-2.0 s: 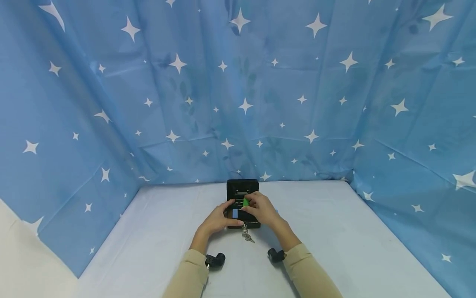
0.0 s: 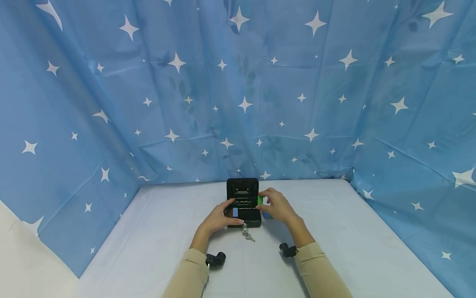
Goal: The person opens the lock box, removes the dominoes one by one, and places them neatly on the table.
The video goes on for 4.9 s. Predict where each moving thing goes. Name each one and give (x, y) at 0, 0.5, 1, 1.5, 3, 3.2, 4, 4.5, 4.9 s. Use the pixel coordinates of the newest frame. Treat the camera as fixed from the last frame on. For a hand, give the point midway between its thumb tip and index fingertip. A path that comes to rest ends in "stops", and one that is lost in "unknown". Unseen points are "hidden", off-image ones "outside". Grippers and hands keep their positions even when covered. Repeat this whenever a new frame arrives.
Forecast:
green domino: (260, 201) (263, 201) (267, 201) (269, 202) (275, 205) (276, 206) (277, 208) stops
right hand: (261, 202) (264, 201) (268, 202) (270, 203) (277, 208) (278, 208) (279, 210) stops

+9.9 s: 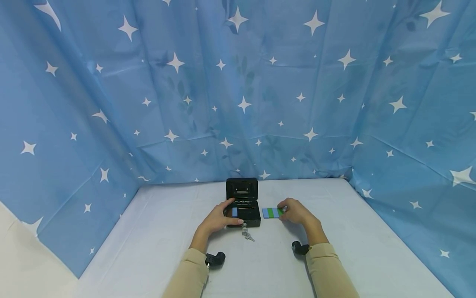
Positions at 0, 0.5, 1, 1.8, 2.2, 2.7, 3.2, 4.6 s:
right hand: (283, 214) (282, 214) (280, 208) (274, 202) (269, 202) (265, 201) (261, 202) (251, 204)

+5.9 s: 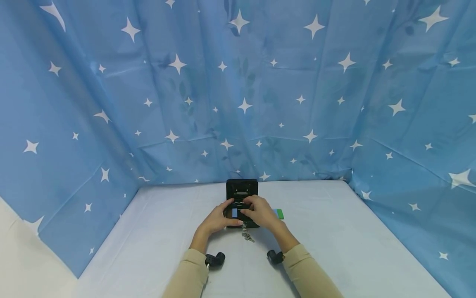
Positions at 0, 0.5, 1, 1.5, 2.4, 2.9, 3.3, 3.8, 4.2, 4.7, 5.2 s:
right hand: (245, 207) (244, 207) (241, 208) (239, 209) (238, 211) (237, 212) stops

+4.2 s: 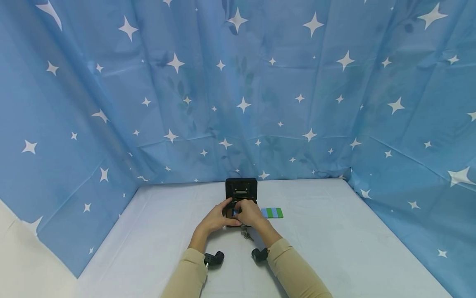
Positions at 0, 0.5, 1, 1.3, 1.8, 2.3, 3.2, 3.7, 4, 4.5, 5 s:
light blue domino: (236, 212) (236, 212) (237, 212) (237, 211) (237, 210) (239, 207) (241, 205) (248, 201) (252, 200) (256, 200) (260, 198)
right hand: (237, 215) (237, 214) (238, 215) (238, 213) (238, 211) (239, 208) (241, 205) (249, 201) (252, 201) (257, 200) (261, 199)

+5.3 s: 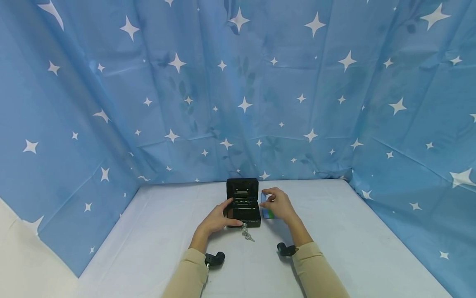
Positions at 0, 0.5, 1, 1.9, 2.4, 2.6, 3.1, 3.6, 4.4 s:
light blue domino: (263, 199) (266, 200) (272, 201) (277, 203) (280, 205) (281, 205) (283, 206) (286, 207) (287, 211)
right hand: (265, 198) (268, 200) (274, 201) (279, 204) (282, 205) (284, 206) (286, 207) (288, 208) (290, 212)

